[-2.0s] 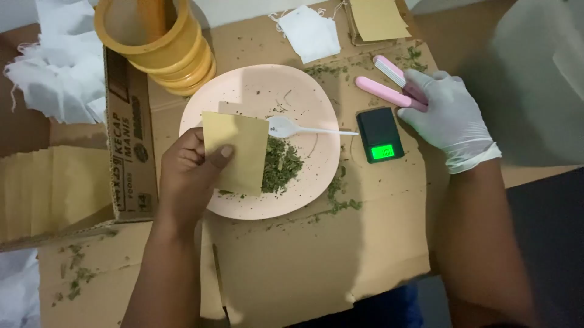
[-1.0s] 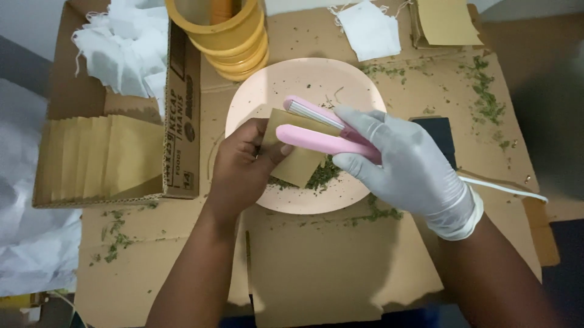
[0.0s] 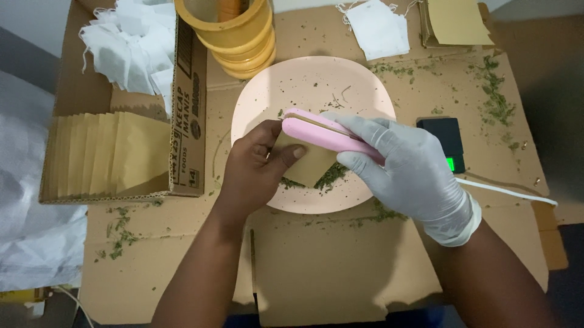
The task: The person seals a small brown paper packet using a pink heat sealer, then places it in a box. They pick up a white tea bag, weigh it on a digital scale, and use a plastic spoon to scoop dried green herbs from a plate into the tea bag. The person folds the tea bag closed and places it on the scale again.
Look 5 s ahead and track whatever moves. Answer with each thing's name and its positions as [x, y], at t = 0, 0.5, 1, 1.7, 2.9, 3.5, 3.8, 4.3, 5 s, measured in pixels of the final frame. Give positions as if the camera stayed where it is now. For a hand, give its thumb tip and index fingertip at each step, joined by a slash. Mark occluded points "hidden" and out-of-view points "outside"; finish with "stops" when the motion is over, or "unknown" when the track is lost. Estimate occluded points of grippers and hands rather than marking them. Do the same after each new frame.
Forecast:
left hand: [299, 149]/[295, 134] [300, 150]/[295, 136] [303, 151]/[297, 137] [307, 156]/[294, 155] [308, 158]/[303, 150] [307, 159]/[305, 145] [307, 159]/[302, 150] stops
right hand: [343, 152]/[339, 114] [343, 155]/[339, 115] [341, 151]/[342, 117] [352, 151]/[350, 120] [350, 151]/[353, 121] [350, 151]/[353, 120] [354, 149]/[352, 120] [353, 152]/[354, 122] [349, 152]/[349, 120]

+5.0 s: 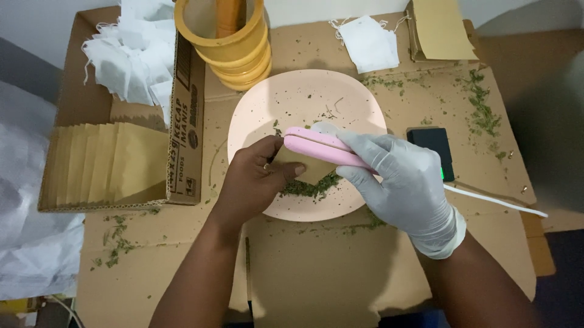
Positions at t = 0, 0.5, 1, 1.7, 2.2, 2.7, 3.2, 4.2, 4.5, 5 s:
left hand: [301, 167]/[294, 164] [301, 168]/[302, 154] [301, 168]/[300, 155] [301, 167]/[297, 159] [301, 167]/[297, 162] [301, 168]/[278, 172] [301, 168]/[299, 160] [302, 167]/[281, 171] [302, 167]/[282, 171] [301, 166]/[271, 172]

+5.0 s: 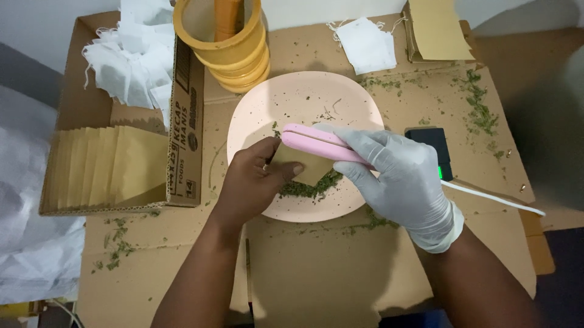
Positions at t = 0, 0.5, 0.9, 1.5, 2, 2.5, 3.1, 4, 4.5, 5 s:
brown paper packet: [305, 161] [303, 158] [301, 154] [301, 155] [301, 155] [301, 155] [293, 147] [283, 143] stops
pink heat sealer: [345, 149] [340, 146] [339, 140] [344, 141] [344, 141] [342, 141] [439, 73] [450, 102] [455, 103] [455, 103]
brown paper packet: [439, 31] [439, 31] [439, 31] [439, 31] [439, 31] [439, 31] [439, 31] [459, 76] [446, 52] [449, 16]
left hand: [300, 167]/[270, 172] [299, 163]/[286, 166] [297, 160]/[288, 162] [296, 161]/[282, 166] [298, 161]/[293, 158] [299, 162]/[281, 168] [290, 155]/[288, 137] [279, 143]/[282, 122] stops
right hand: [340, 158]/[339, 129] [334, 157]/[338, 126] [334, 151]/[336, 120] [330, 153]/[334, 123] [331, 151]/[335, 122] [330, 152]/[335, 122] [425, 89]/[452, 47] [451, 110]/[457, 116] [464, 64]/[464, 63] [485, 8]/[466, 14]

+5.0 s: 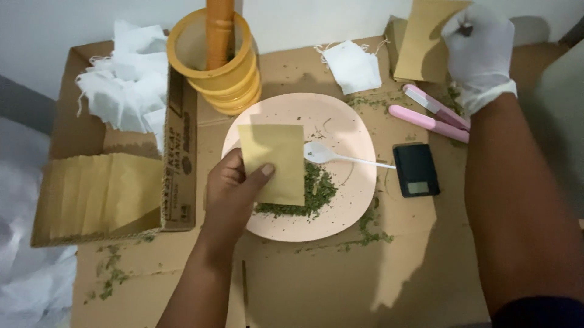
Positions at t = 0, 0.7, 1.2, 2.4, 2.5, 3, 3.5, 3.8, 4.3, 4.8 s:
brown paper packet: [274, 164] [269, 159] [246, 150] [67, 181] [76, 177] [89, 177] [58, 184] [86, 177] [130, 186] [150, 180]
brown paper packet: [429, 39] [410, 44] stops
left hand: [270, 166]/[272, 148] [267, 160]/[265, 141] [235, 150]/[226, 125] [29, 164]/[20, 168] [40, 164]/[31, 166] [28, 190]/[36, 147] [49, 198]/[27, 186] [79, 192]/[72, 177] [116, 205]/[109, 207] [144, 171]/[139, 154]
right hand: [461, 31]/[445, 37] [382, 73]/[364, 56] [271, 152]/[270, 137] [204, 179]/[194, 154] [173, 184]/[170, 141] [150, 142]/[118, 118] [171, 145]/[142, 119] [265, 180]/[247, 153] [270, 180]/[254, 155] [275, 174]/[260, 153]

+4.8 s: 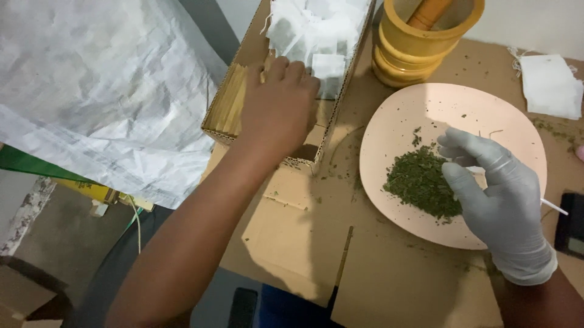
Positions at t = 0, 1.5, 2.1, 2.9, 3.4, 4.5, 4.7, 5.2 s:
white tea bag: hidden hidden hidden [459, 141] [460, 140] [448, 133] [449, 135] [452, 141]
left hand: [306, 106]/[308, 89] [299, 53]/[302, 47] [300, 16]/[292, 4] [437, 123]/[446, 104] [441, 147]/[444, 123] [439, 132]/[427, 142] [435, 132]/[437, 131] [443, 137]/[441, 135]
right hand: [451, 162]/[451, 134] [469, 155]/[471, 127] [484, 154]/[492, 126] [466, 152]/[480, 127] [464, 148]/[478, 128] outside outside outside

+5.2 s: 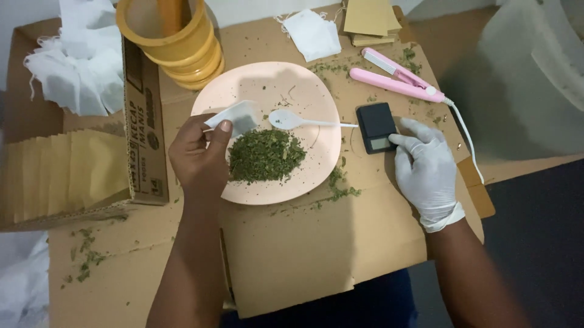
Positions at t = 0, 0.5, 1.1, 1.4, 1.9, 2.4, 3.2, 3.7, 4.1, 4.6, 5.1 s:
white tea bag: [234, 119] [233, 119] [235, 120] [235, 120] [234, 120] [235, 120] [258, 130] [257, 130] [264, 133] [275, 141] [384, 102]
left hand: [222, 120]/[224, 119] [222, 121]/[225, 122] [223, 124]/[224, 127] [223, 124]/[225, 126] [222, 124]/[225, 125] [224, 123]/[227, 126] [245, 131]/[246, 135] [248, 130]/[248, 138] [254, 134]/[254, 131] [267, 145]/[268, 137] [262, 140]/[263, 135]
right hand: [401, 146]/[391, 140] [405, 143]/[397, 131] [403, 144]/[396, 133] [402, 145]/[395, 133] [402, 144]/[395, 133] [402, 143]/[397, 130] [282, 119]/[280, 95] [281, 119]/[283, 96] [273, 127]/[280, 98] [284, 121]/[284, 113] [396, 83]/[394, 78]

